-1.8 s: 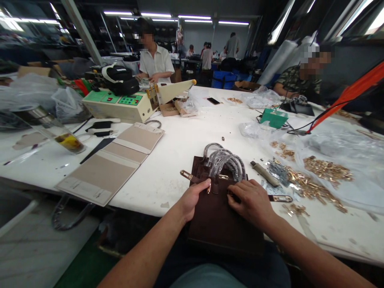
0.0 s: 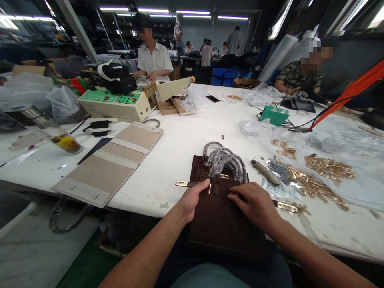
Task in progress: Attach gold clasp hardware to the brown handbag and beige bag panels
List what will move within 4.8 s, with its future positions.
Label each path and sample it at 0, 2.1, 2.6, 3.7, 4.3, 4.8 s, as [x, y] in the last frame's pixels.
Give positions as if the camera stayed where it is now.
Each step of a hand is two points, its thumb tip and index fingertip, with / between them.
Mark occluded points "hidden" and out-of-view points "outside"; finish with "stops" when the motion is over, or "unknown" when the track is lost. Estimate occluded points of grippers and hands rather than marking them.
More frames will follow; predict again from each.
brown handbag panel with beige lining: [226, 214] [31, 136] [104, 156] stops
small gold clasp: hidden hidden hidden [306, 208] [265, 209] [217, 210]
left hand: [210, 181]/[221, 186] [70, 104]/[68, 98] [206, 187]/[196, 170] [210, 185]/[203, 182] [197, 177]/[200, 176] [206, 184]/[203, 176]
right hand: [231, 196]/[230, 194] [224, 207]/[222, 198] [232, 195]/[228, 192] [304, 207]/[304, 205] [321, 206]/[323, 206] [221, 211]/[217, 212]

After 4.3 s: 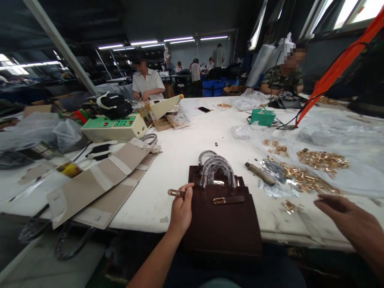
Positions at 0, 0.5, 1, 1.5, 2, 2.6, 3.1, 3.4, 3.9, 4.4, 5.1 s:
brown handbag panel with beige lining: [221, 218] [220, 221] [226, 222] stops
small gold clasp: [260, 210] [211, 217] [234, 197] [233, 201] [231, 201] [230, 200] stops
left hand: [190, 187]/[194, 185] [197, 193]/[196, 185] [205, 194]/[209, 192] [205, 191]/[217, 192] [206, 192]/[218, 191] [206, 192]/[217, 191] [206, 191]/[219, 191] [206, 191]/[218, 191] stops
right hand: [316, 200]/[319, 200] [215, 217]/[211, 218] [235, 197]/[231, 194] [238, 200]/[232, 197] [237, 201]/[231, 202] [235, 202]/[227, 199] [235, 200]/[231, 203] [234, 201]/[227, 202] [232, 202]/[230, 203] [233, 202]/[229, 202] [229, 203]/[228, 203]

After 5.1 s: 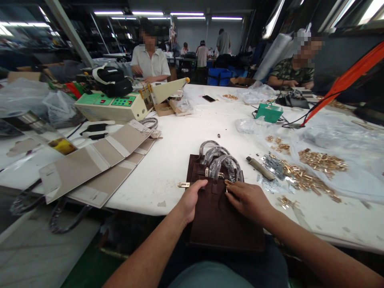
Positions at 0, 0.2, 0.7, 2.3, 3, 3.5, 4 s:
brown handbag panel with beige lining: [226, 211] [225, 211] [226, 211] [223, 211] [214, 194] [216, 202] [218, 211]
left hand: [208, 182]/[217, 183] [207, 182]/[216, 183] [208, 183]/[216, 183] [207, 183]/[215, 183] [205, 188]/[208, 191] unknown

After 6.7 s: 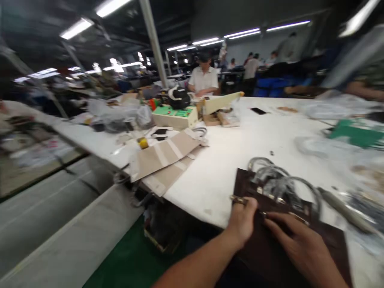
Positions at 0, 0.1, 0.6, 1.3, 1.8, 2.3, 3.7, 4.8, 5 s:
brown handbag panel with beige lining: [282, 244] [284, 248] [285, 246] [285, 245] [285, 247] [285, 246] [260, 224] [266, 236] [264, 237]
small gold metal plate: hidden hidden hidden hidden hidden hidden outside [332, 230] [349, 229]
right hand: [274, 225]/[272, 222] [277, 223]/[274, 220] [278, 211]/[278, 213] [269, 207]/[269, 211] [271, 210]/[270, 208] [271, 207]/[273, 205] outside [347, 239]/[330, 231] [361, 236]/[344, 232]

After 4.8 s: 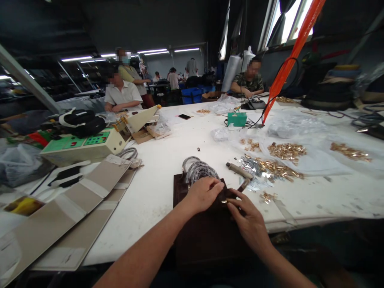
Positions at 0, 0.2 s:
small gold metal plate: [224, 202] [232, 194]
left hand: [224, 186]/[224, 189] [220, 197]/[217, 188]
right hand: [229, 204]/[225, 203] [235, 196]/[232, 197]

